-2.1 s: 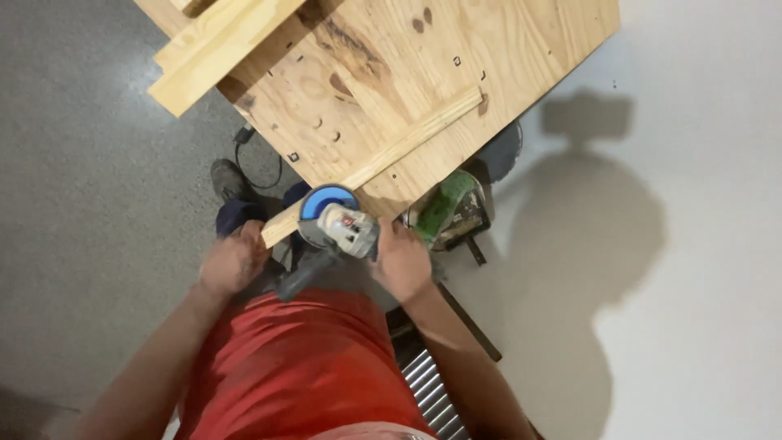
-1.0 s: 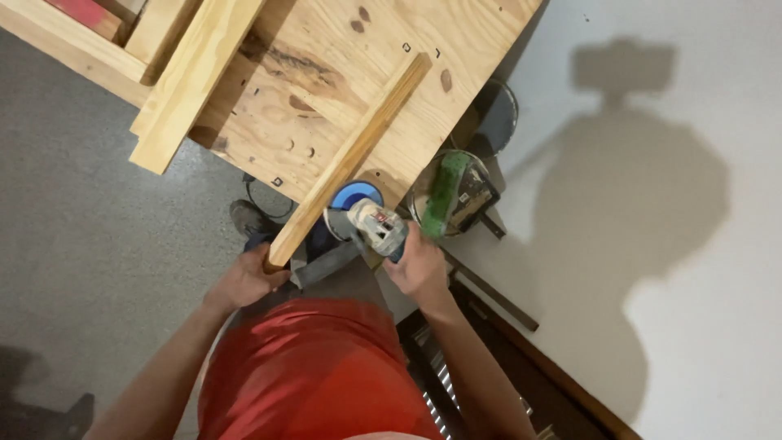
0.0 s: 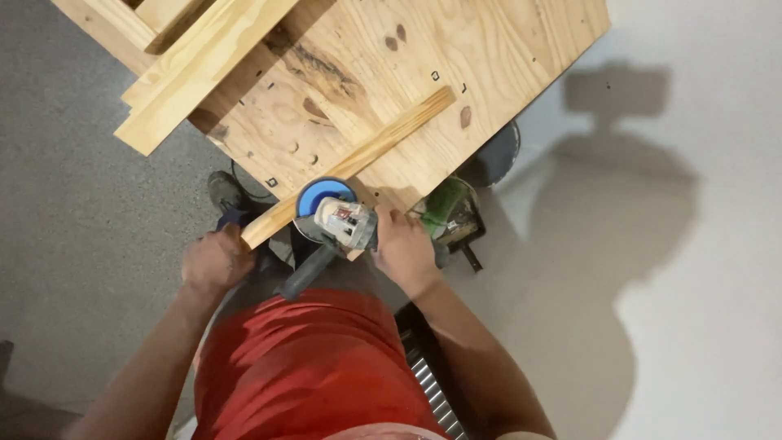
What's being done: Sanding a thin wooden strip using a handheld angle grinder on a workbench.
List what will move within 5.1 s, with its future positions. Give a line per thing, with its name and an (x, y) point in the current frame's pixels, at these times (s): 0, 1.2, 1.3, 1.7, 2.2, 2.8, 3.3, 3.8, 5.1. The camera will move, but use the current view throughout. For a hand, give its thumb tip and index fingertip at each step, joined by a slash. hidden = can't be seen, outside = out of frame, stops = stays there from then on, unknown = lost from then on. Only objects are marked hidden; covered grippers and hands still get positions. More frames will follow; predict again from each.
angle grinder with blue disc: (342, 220) (400, 176) (418, 156) (421, 157) (448, 130) (452, 146) (338, 231) (374, 204) (399, 165)
left hand: (253, 258)/(237, 249) (257, 260)/(237, 250) (257, 258)/(237, 250) (259, 257)/(241, 251) (260, 262)/(240, 252) (256, 258)/(240, 254) (257, 260)/(238, 253) (251, 255)/(238, 247) (273, 252)/(264, 257)
right hand: (381, 246)/(393, 214) (426, 207)/(446, 167) (431, 201)/(453, 160) (434, 194)/(464, 157) (448, 183)/(480, 147) (451, 197)/(478, 164) (374, 262)/(383, 222) (396, 235)/(419, 207) (408, 212)/(439, 174)

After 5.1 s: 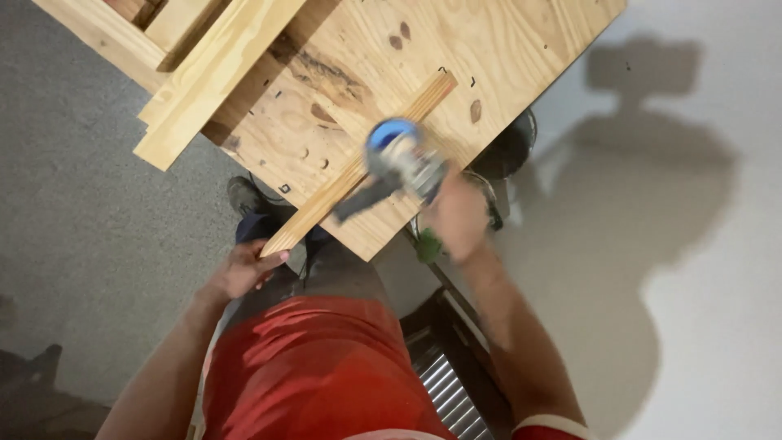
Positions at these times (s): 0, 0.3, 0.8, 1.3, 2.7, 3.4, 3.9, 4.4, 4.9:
angle grinder with blue disc: (407, 161) (397, 172) (396, 185) (416, 168) (461, 120) (452, 115) (404, 169) (410, 167) (474, 115)
left hand: (288, 254)/(280, 259) (289, 256)/(281, 262) (291, 258)/(285, 261) (291, 258)/(283, 262) (296, 262)/(291, 265) (297, 262)/(292, 265) (301, 264)/(292, 271) (300, 268)/(294, 273) (301, 269)/(281, 275)
right hand: (419, 208)/(449, 168) (419, 215)/(431, 186) (413, 228)/(431, 196) (427, 210)/(448, 175) (470, 166)/(506, 126) (466, 159)/(499, 113) (422, 212)/(449, 173) (420, 212)/(450, 176) (468, 175)/(497, 145)

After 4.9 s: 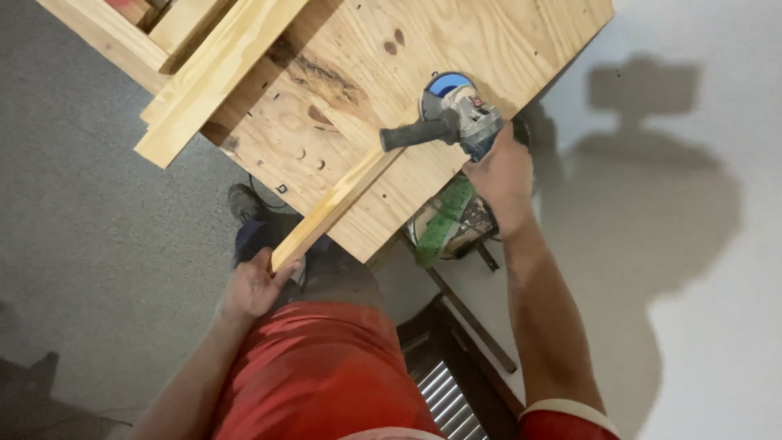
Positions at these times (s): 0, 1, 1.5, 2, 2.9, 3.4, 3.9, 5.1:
angle grinder with blue disc: (464, 115) (437, 146) (451, 235) (488, 302) (367, 246) (414, 170) (357, 218) (468, 130)
thin wooden strip: (360, 177) (349, 197) (383, 171) (388, 167) (370, 177) stops
left hand: (295, 268)/(276, 274) (290, 277)/(263, 282) (322, 248)/(315, 269) (403, 146)/(408, 139) (290, 270)/(270, 238) (286, 264)/(269, 253) (285, 265)/(269, 257) (287, 266)/(272, 259)
right hand: (459, 173)/(487, 144) (440, 193)/(468, 165) (430, 266)/(464, 237) (457, 310)/(477, 306) (376, 279)/(401, 232) (419, 215)/(438, 172) (387, 249)/(401, 203) (470, 173)/(498, 130)

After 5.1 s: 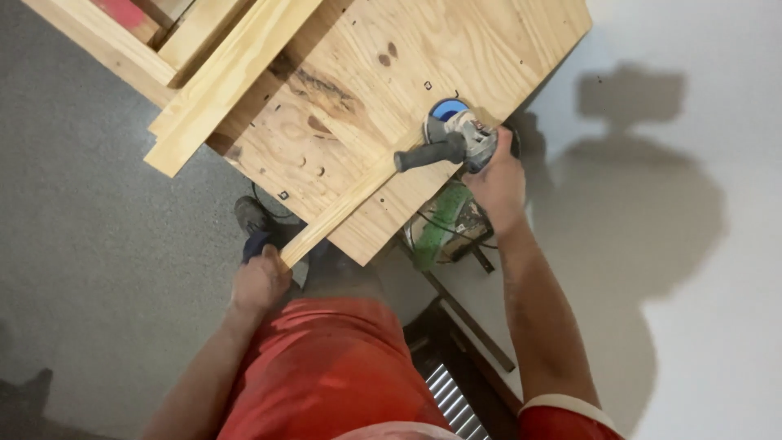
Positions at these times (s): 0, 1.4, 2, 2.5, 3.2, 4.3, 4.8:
angle grinder with blue disc: (463, 137) (359, 245) (457, 138) (377, 227) (367, 234) (450, 132) (448, 132)
left hand: (291, 271)/(276, 264) (290, 269)/(277, 265) (308, 290)/(303, 282) (309, 294)/(305, 280) (309, 294)/(305, 284) (309, 297)/(311, 287) (311, 299)/(312, 287)
right hand: (466, 177)/(492, 136) (380, 266)/(397, 231) (444, 184)/(478, 146) (385, 252)/(402, 219) (391, 252)/(393, 212) (452, 175)/(479, 128) (448, 180)/(474, 135)

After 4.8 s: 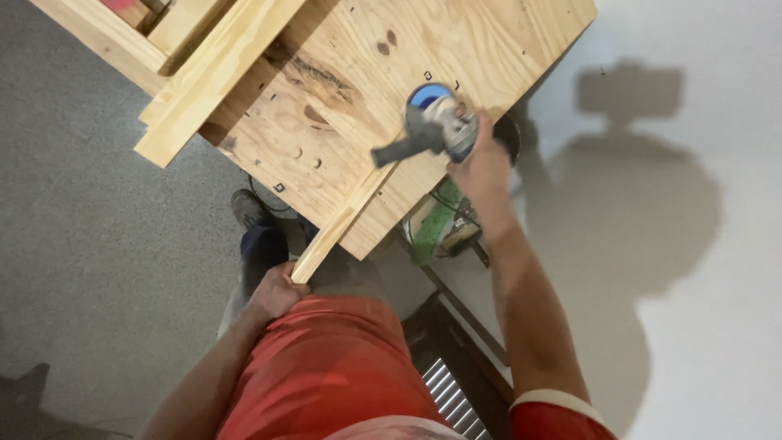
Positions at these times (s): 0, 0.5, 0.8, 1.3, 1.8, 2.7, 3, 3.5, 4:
angle grinder with blue disc: (445, 122) (384, 204) (391, 191) (421, 153) (402, 184) (417, 151) (411, 153) (404, 161) (352, 244)
right hand: (445, 172)/(472, 125) (406, 242)/(408, 204) (408, 225)/(425, 183) (429, 198)/(448, 151) (415, 224)/(430, 183) (415, 195)/(441, 159) (414, 197)/(447, 151) (406, 207)/(429, 168) (377, 259)/(384, 217)

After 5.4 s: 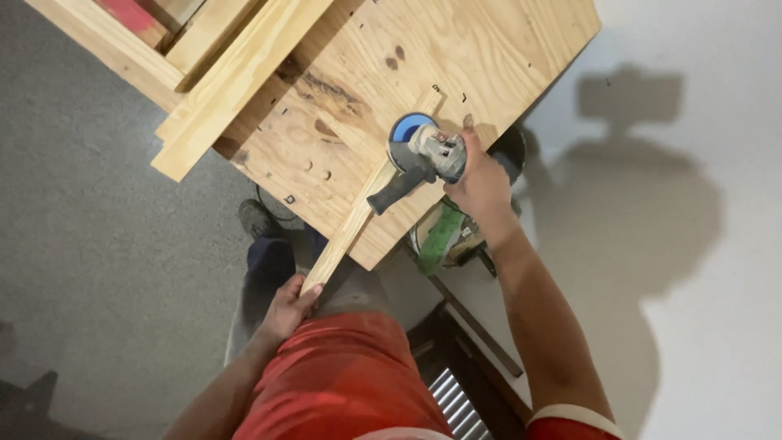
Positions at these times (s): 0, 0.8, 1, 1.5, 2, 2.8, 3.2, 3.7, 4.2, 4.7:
angle grinder with blue disc: (430, 148) (410, 175) (361, 262) (382, 221) (414, 180) (387, 203) (376, 234) (415, 184) (374, 239) (437, 148)
left hand: (322, 285)/(320, 294) (311, 280)/(313, 296) (301, 272)/(304, 296) (308, 276)/(313, 291) (308, 276)/(315, 290) (305, 273)/(312, 284) (295, 268)/(306, 284) (309, 284)/(308, 296) (303, 276)/(312, 309) (297, 279)/(306, 308)
right hand: (448, 177)/(468, 126) (425, 206)/(447, 167) (390, 269)/(391, 238) (400, 248)/(412, 208) (414, 226)/(437, 186) (399, 236)/(413, 194) (380, 247)/(420, 219) (411, 226)/(444, 186) (377, 258)/(406, 226) (426, 193)/(460, 153)

